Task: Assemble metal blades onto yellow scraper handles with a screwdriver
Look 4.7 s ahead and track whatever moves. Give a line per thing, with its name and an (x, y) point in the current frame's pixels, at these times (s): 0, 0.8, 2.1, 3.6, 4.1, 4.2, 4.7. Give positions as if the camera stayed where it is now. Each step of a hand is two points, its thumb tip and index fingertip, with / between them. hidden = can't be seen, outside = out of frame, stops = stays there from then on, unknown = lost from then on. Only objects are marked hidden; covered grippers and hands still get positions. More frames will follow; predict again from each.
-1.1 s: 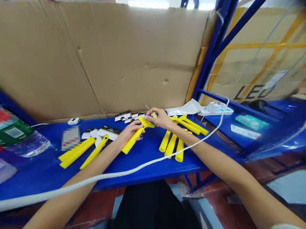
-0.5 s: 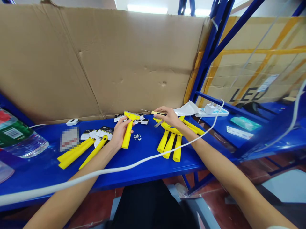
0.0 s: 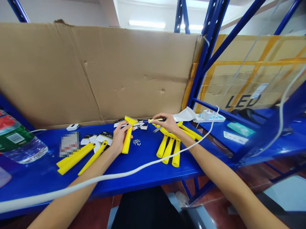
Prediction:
yellow scraper with metal blade: (128, 135) (129, 136) (130, 138) (130, 147) stops
left hand: (132, 125)/(128, 121) (135, 126)/(131, 122) (136, 128)/(133, 125) (138, 134)/(135, 133) stops
right hand: (152, 121)/(153, 120) (154, 115)/(159, 115) (155, 116)/(160, 109) (156, 125)/(160, 118) stops

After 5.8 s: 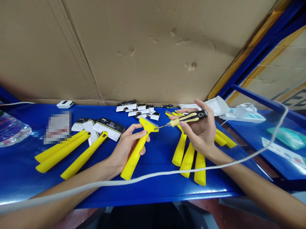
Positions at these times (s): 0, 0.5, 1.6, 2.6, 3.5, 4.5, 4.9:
right hand: (181, 126)/(197, 102) (180, 125)/(191, 110) (175, 126)/(188, 117) (180, 123)/(194, 116) (176, 132)/(195, 125) (183, 126)/(190, 116) (181, 128)/(193, 116)

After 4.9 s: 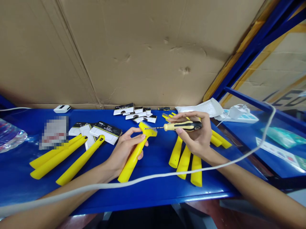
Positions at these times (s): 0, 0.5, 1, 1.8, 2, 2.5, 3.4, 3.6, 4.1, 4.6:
right hand: (176, 129)/(186, 118) (177, 134)/(184, 120) (173, 136)/(182, 116) (175, 133)/(177, 123) (174, 131)/(183, 116) (175, 128)/(182, 117) (171, 129)/(178, 123) (174, 126)/(181, 118) (174, 130)/(184, 117) (174, 132)/(181, 119)

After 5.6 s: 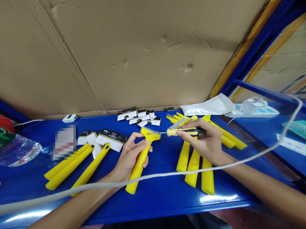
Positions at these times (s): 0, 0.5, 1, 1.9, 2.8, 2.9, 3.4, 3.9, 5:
yellow scraper with metal blade: (140, 162) (139, 159) (136, 155) (97, 127) (118, 140) (118, 139) (115, 133) (91, 121) (162, 97)
yellow and black screwdriver: (180, 132) (175, 134) (173, 131) (133, 111) (151, 97) (152, 97) (146, 99) (122, 113) (187, 122)
black and white card sleeve: (127, 114) (127, 114) (127, 114) hidden hidden hidden hidden hidden (159, 115)
left hand: (151, 139)/(143, 138) (149, 138)/(141, 137) (146, 134)/(137, 133) (91, 108)/(90, 106) (120, 120)/(120, 114) (120, 121)/(121, 114) (116, 118)/(114, 111) (84, 107)/(78, 104) (170, 75)/(153, 65)
right hand: (177, 132)/(183, 129) (173, 139)/(178, 130) (172, 131)/(177, 141) (127, 119)/(136, 115) (139, 103)/(140, 109) (138, 104)/(139, 109) (135, 99)/(135, 110) (120, 121)/(125, 115) (172, 120)/(178, 125)

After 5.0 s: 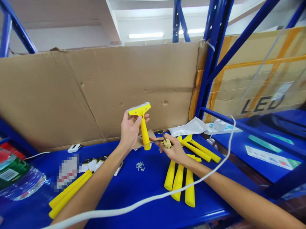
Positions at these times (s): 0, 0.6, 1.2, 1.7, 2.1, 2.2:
yellow scraper with metal blade: (144, 128) (154, 147) (159, 145) (158, 149) (164, 142) (165, 140)
yellow and black screwdriver: (166, 142) (174, 133) (164, 140) (163, 141) (171, 137) (170, 135)
black and white card sleeve: (146, 139) (154, 131) (151, 124) (145, 140) (155, 128) (155, 127)
left hand: (146, 116)/(138, 110) (151, 134)/(151, 130) (149, 127)/(148, 115) (144, 131)/(147, 137) (155, 138)/(148, 138) (153, 134)/(146, 136)
right hand: (156, 142)/(161, 145) (160, 133)/(167, 135) (158, 139)/(156, 141) (151, 149)/(158, 144) (158, 137)/(167, 136) (158, 136)/(167, 136)

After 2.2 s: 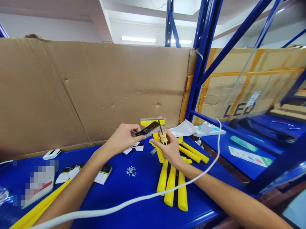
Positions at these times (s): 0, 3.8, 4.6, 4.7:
yellow scraper with metal blade: (158, 142) (72, 208) stops
yellow and black screwdriver: (163, 137) (174, 140) (172, 142) (171, 141)
yellow scraper handle: (171, 181) (160, 166) (162, 169) (161, 169)
black and white card sleeve: (148, 129) (95, 171) stops
right hand: (151, 139)/(160, 138) (171, 151)/(178, 147) (168, 152)/(169, 150) (166, 151)/(162, 145)

